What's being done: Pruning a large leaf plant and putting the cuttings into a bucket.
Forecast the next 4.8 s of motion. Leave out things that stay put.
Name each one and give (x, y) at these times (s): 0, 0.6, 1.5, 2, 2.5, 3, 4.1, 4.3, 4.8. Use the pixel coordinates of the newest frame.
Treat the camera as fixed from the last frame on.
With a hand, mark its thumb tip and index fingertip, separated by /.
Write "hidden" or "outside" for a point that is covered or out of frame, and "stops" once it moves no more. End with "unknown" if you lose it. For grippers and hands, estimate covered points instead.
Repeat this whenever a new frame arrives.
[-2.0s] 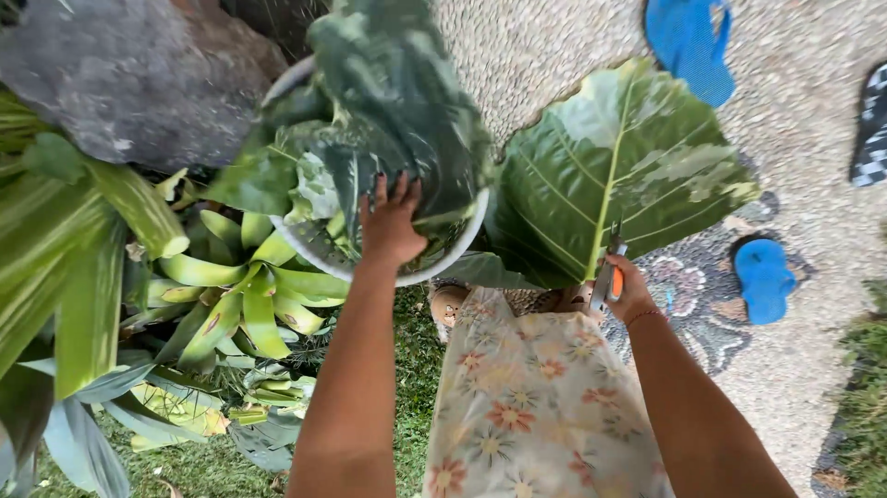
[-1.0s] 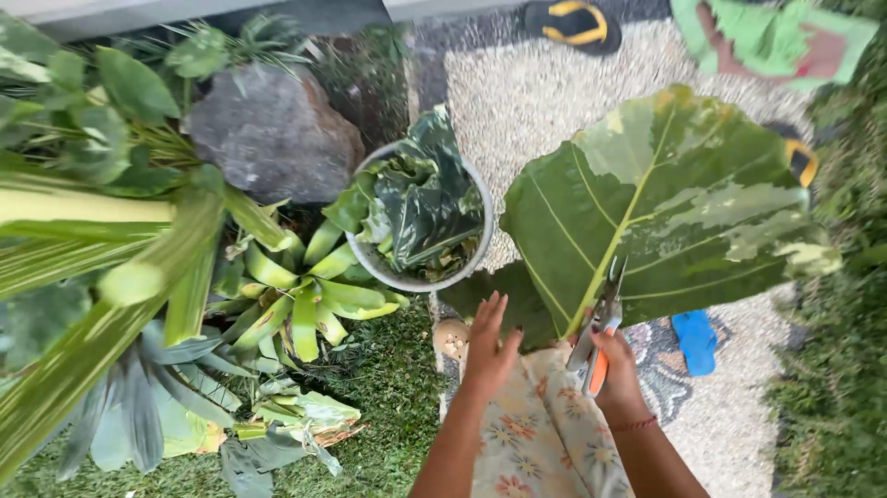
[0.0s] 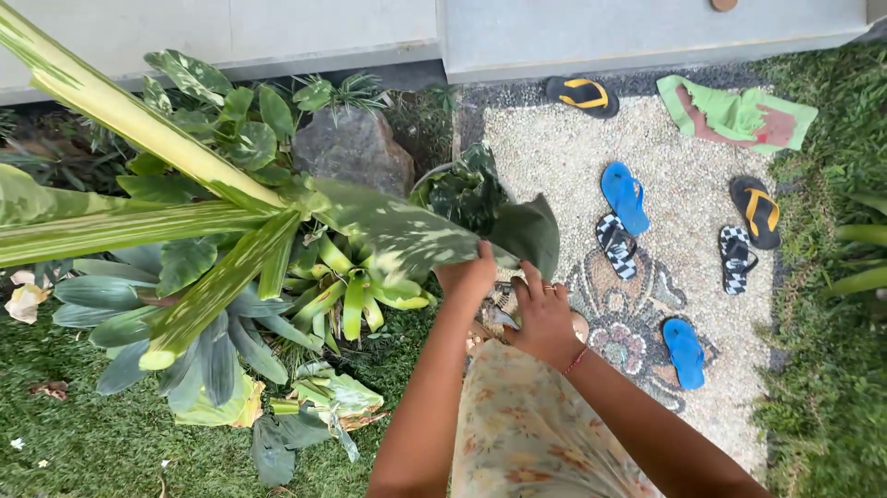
orange and grey pruning shears: (502, 313) (546, 304) (459, 294) (448, 289) (446, 283) (450, 256) (405, 235) (466, 259) (552, 303)
large variegated leaf: (409, 235) (363, 178) (271, 268) (263, 272) (260, 279) (276, 280) (287, 282) (344, 262) (453, 187)
dark green leaf lobe: (527, 235) (496, 190) (475, 215) (465, 214) (467, 210) (471, 207) (432, 184) (470, 183) (517, 185)
left hand: (486, 243)/(468, 240) (461, 248)/(454, 235) (362, 311)/(360, 306) (365, 319)/(372, 328) (362, 336)/(371, 336) (372, 350)/(373, 355) (350, 382)/(360, 363) (420, 337)/(410, 314) (496, 267)/(479, 231)
right hand: (507, 329)/(517, 280) (557, 320)/(522, 307) (463, 295)/(446, 296) (450, 284)/(427, 292) (449, 272)/(442, 283) (447, 247)/(442, 261) (402, 235)/(395, 243) (468, 245)/(454, 258) (544, 299)/(539, 310)

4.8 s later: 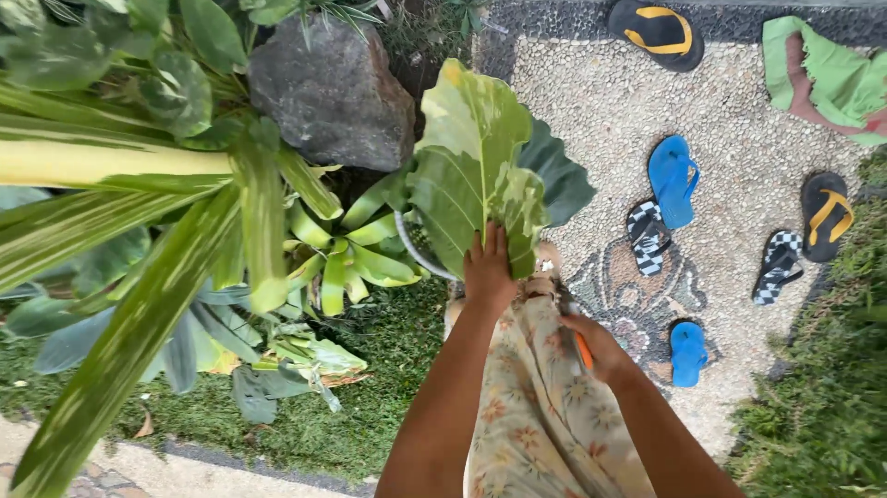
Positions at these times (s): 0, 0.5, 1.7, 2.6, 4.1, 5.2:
orange and grey pruning shears: (571, 321) (543, 241) (516, 251) (556, 334) (461, 463) (562, 317)
grey perforated plastic basket: (450, 238) (450, 238) (450, 238) (450, 238) (450, 238) (502, 153)
large variegated leaf: (474, 173) (462, 165) (463, 216) (431, 304) (431, 304) (484, 167)
dark green leaf lobe: (557, 173) (557, 173) (557, 173) (557, 173) (557, 173) (612, 106)
left hand: (512, 273)/(498, 225) (523, 265)/(507, 229) (492, 268)/(468, 233) (561, 369)/(563, 352) (497, 483)/(490, 470) (596, 333)/(582, 323)
right hand: (563, 316)/(555, 325) (547, 269)/(554, 202) (509, 247)/(522, 230) (553, 323)/(546, 328) (463, 496)/(459, 472) (594, 167)/(592, 179)

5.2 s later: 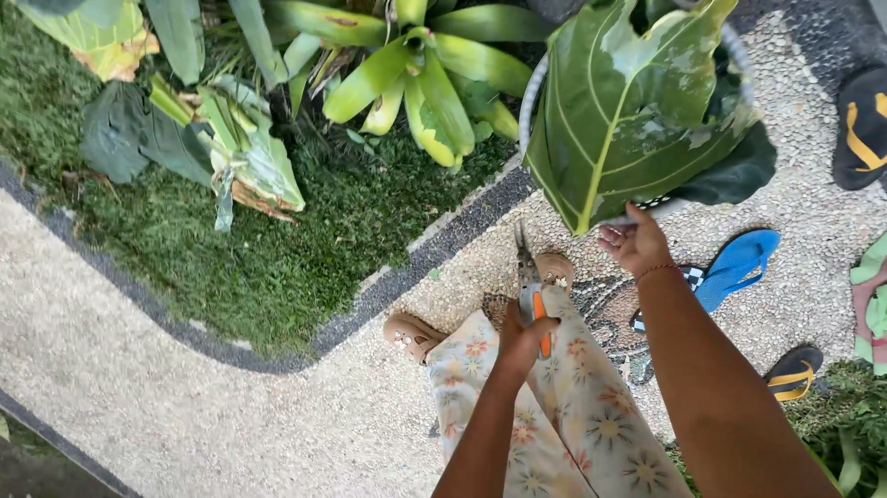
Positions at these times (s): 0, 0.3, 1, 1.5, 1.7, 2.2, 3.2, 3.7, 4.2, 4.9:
orange and grey pruning shears: (531, 290) (494, 311) (436, 362) (312, 383) (271, 362) (232, 246) (214, 223) (219, 223) (201, 270) (184, 252)
grey perforated plastic basket: (638, 118) (643, 98) (433, 241) (153, 276) (101, 248) (106, 199) (89, 188) stops
large variegated leaf: (626, 111) (627, 93) (405, 241) (107, 299) (58, 277) (71, 229) (83, 263) stops
dark green leaf lobe: (732, 166) (741, 143) (513, 209) (183, 218) (109, 201) (100, 166) (28, 167) stops
bunch of cut green stalks: (222, 122) (222, 122) (222, 122) (222, 122) (222, 122) (222, 122) (235, 79) (256, 77) (91, 237) (91, 237)
left hand: (554, 321)/(538, 307) (517, 331)/(507, 322) (451, 374)/(439, 364) (319, 379)/(320, 374) (290, 356)/(280, 352) (260, 241)/(224, 238) (236, 221)/(206, 212) (240, 221)/(209, 217) (219, 250)/(212, 259) (199, 231)/(188, 254)
right hand: (631, 205)/(617, 213) (633, 186)/(623, 192) (508, 265)/(508, 270) (294, 280)/(302, 287) (243, 256)/(250, 260) (259, 200)/(262, 185) (281, 113)/(267, 62) (293, 99)/(285, 65) (143, 224)/(123, 174) (246, 134)/(205, 81)

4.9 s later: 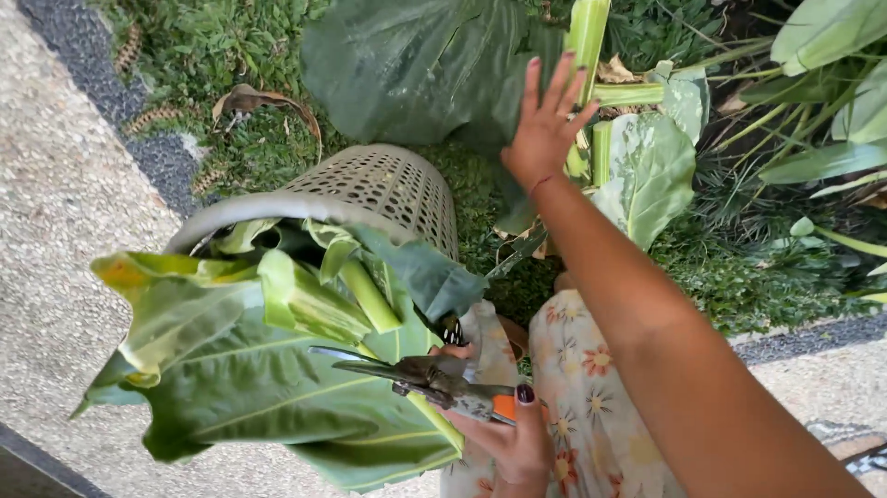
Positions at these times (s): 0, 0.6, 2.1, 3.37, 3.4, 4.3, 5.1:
orange and grey pruning shears: (437, 383) (435, 374) (467, 353) (449, 378) (448, 377) (371, 403) (416, 399)
bunch of dark and wilted leaves: (513, 111) (540, 111) (518, 116) (674, 286) (664, 294) (418, 224) (182, 358)
bunch of cut green stalks and scraps: (589, 48) (586, 40) (578, 47) hidden hidden (641, 141) (641, 141)
left hand: (526, 390)/(418, 369) (513, 375)/(413, 366) (531, 362)/(435, 348) (502, 401)/(430, 378) (502, 404)/(428, 381) (426, 410)/(358, 394) (476, 418)/(400, 383)
right hand: (502, 152)/(543, 59) (560, 102)/(618, 52) (544, 116)/(591, 114) (703, 264)/(724, 224) (697, 281)/(720, 238) (453, 239)/(432, 193) (522, 241)/(557, 222)

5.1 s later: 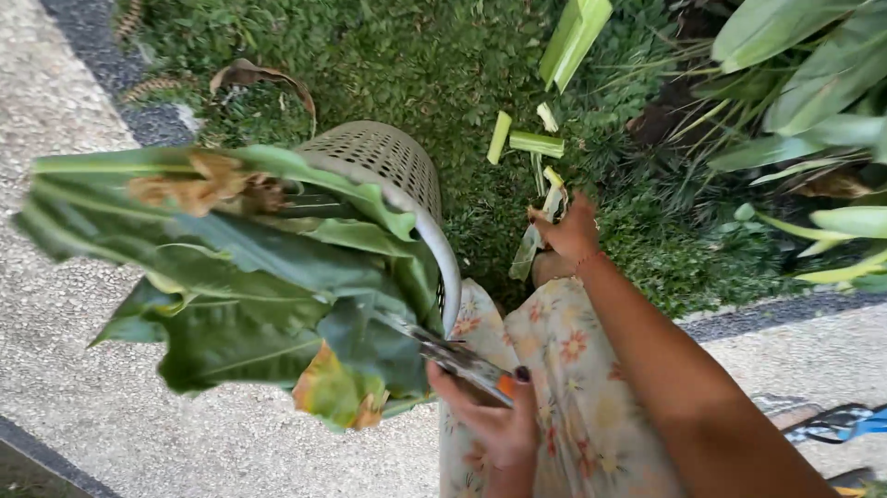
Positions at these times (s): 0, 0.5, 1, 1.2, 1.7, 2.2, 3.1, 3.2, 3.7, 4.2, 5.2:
orange and grey pruning shears: (457, 362) (496, 344) (499, 343) (501, 338) (495, 339) (497, 340) (483, 333) (475, 333) (450, 368) (448, 410) (485, 230)
bunch of cut green stalks and scraps: (552, 97) (522, 120) (516, 153) (520, 161) (526, 148) (534, 58) (537, 77) (552, 92) (601, 252) (411, 292) (317, 385)
left hand: (517, 373)/(439, 350) (545, 366)/(459, 331) (552, 367)/(461, 326) (556, 361)/(462, 326) (547, 369)/(457, 331) (552, 369)/(461, 333) (544, 362)/(452, 334) (537, 360)/(445, 335) (506, 373)/(436, 363) (499, 412)/(429, 403) (530, 249)/(480, 237)
right hand: (533, 213)/(565, 191) (519, 204)/(527, 191) (534, 175)/(519, 129) (542, 182)/(532, 145) (503, 155)/(488, 143) (508, 79)/(547, 26) (518, 101)/(537, 62) (538, 112)/(550, 80) (598, 287)/(581, 236) (422, 360)/(433, 255) (510, 174)/(503, 164)

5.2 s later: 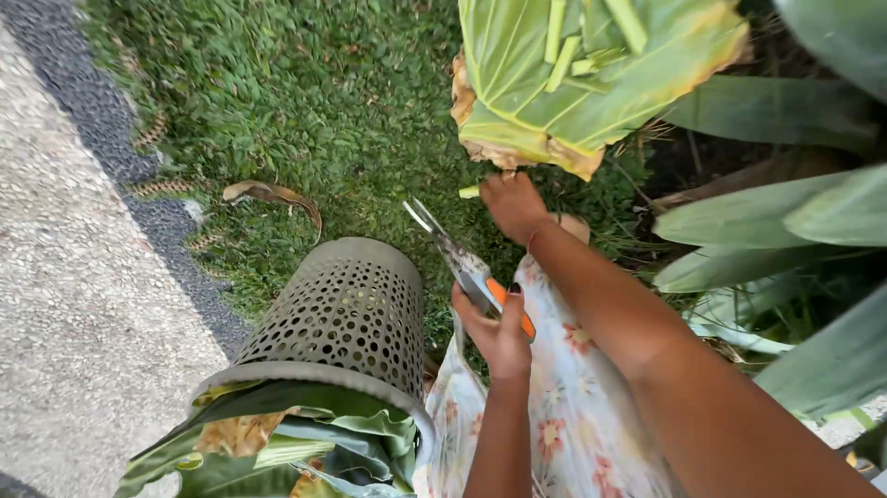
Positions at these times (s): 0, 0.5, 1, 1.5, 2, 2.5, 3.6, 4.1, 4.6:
orange and grey pruning shears: (468, 271) (473, 236) (482, 194) (471, 182) (502, 275) (475, 415) (371, 447) hidden hidden
yellow-green leaf with stalk bits: (582, 76) (582, 76) (562, 144) (491, 128) (515, 131) (359, 368) (229, 370) outside outside
left hand: (512, 295)/(463, 277) (504, 259)/(473, 241) (506, 219)/(491, 195) (494, 215)/(486, 179) (534, 306)/(506, 263) (497, 437)/(457, 394) (402, 469)/(367, 437) unknown
right hand: (496, 207)/(489, 196) (576, 122)/(610, 69) (583, 129)/(609, 98) (510, 184)/(525, 137) (551, 166)/(566, 130) (519, 377)/(525, 361) (359, 334)/(350, 316) outside/(356, 467) (529, 477)/(495, 413)

